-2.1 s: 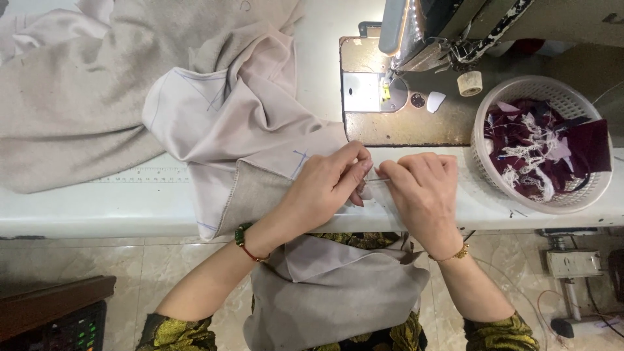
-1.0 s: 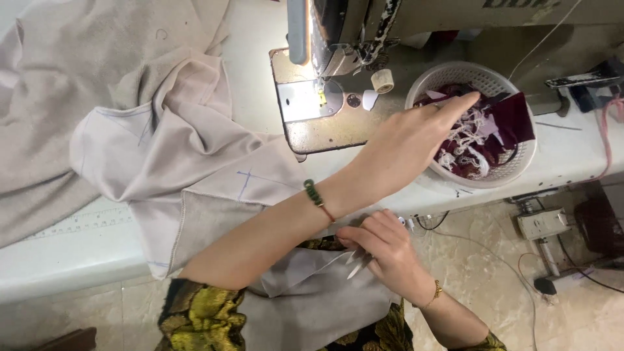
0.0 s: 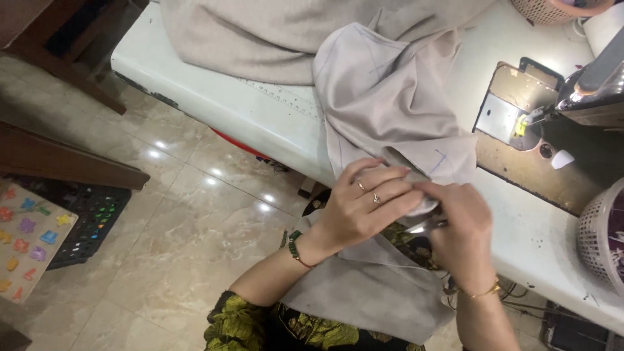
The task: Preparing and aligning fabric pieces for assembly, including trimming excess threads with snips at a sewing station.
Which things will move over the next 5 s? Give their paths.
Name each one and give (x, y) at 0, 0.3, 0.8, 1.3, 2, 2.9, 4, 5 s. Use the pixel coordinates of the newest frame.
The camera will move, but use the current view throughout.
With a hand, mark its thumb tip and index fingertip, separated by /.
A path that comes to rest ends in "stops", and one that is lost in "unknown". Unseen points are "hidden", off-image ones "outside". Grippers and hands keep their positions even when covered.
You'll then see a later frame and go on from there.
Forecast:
metal thread snips: (425, 225) (543, 203) (533, 187) (522, 186) hidden (502, 234) (454, 228) hidden
light grey fabric piece with blue cross marks: (395, 122) (426, 127) (430, 117) (421, 114) (432, 123) (438, 122) (424, 152) (381, 270)
left hand: (419, 193)/(426, 195) (367, 142)/(375, 140) (430, 161)/(448, 143) (469, 190)/(479, 186) (478, 180)/(466, 190) (510, 184)/(498, 192) (422, 192)/(441, 146) (309, 212)/(315, 204)
right hand: (425, 194)/(415, 179) (535, 188)/(540, 171) (522, 175)/(518, 162) (508, 190)/(511, 173) (499, 215)/(516, 206) (504, 219)/(497, 214) (458, 226)/(467, 201) outside/(553, 327)

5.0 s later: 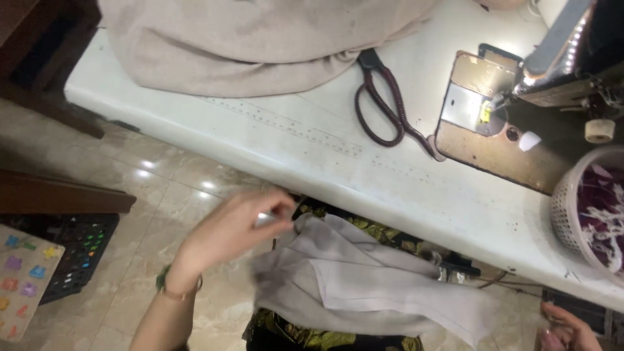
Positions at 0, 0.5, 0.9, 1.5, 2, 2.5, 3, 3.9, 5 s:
metal thread snips: hidden hidden (511, 318) (426, 272) (409, 258) hidden hidden hidden hidden
large beige fabric piece: (244, 44) (244, 44) (262, 61) (292, 89) (287, 84) stops
left hand: (290, 222)/(295, 212) outside unknown
right hand: (541, 329)/(547, 302) (494, 300)/(489, 275) (488, 304)/(480, 283) (417, 269)/(401, 258) (403, 256)/(386, 246) (403, 252)/(389, 244) (403, 251)/(389, 243) (406, 254)/(392, 242) (413, 264)/(399, 251)

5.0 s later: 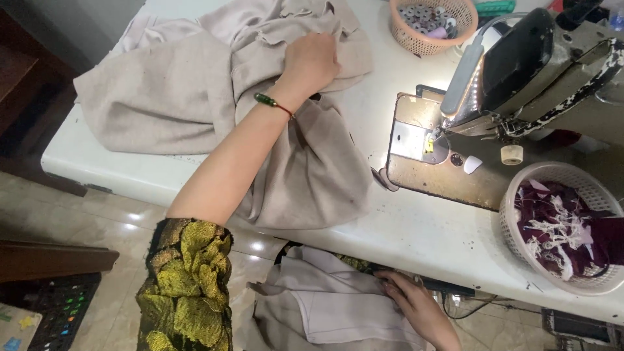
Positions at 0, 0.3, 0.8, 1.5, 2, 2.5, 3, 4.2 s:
metal thread snips: hidden hidden hidden (402, 301) (397, 261) (390, 213) hidden (425, 282)
beige fabric piece with long pale facing: (307, 34) (316, 39) (322, 41) (325, 58) (358, 111) (371, 114) (381, 107) (354, 96)
long white thread: hidden hidden hidden hidden (384, 261) (412, 279) hidden (565, 221)
left hand: (324, 58)/(324, 63) (315, 61)/(314, 38) (321, 63)/(319, 32) (426, 135)/(459, 128) (390, 337)/(387, 328) outside/(422, 350) (502, 282)/(521, 288) (303, 59)/(313, 38)
right hand: (388, 286)/(375, 275) (384, 284)/(372, 274) (384, 285)/(371, 273) (388, 310)/(378, 286) (411, 256)/(423, 236) (388, 215)/(398, 213) (454, 283)/(443, 273) (413, 286)/(415, 270)

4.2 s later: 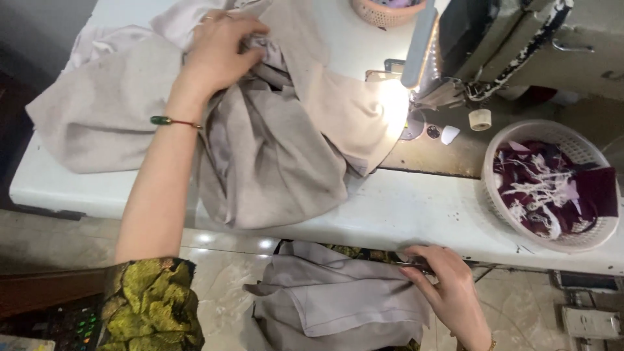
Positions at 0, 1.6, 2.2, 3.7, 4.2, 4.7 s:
metal thread snips: (415, 263) (503, 205) (434, 223) (408, 197) (431, 211) (437, 191)
beige fabric piece with long pale facing: (317, 83) (338, 110) (320, 154) (248, 156) (225, 143) (243, 146)
right hand: (404, 269)/(405, 252) (468, 178)/(473, 168) (413, 204)/(422, 181) (414, 180)/(407, 166) (407, 186)/(396, 185) (412, 179)/(410, 188)

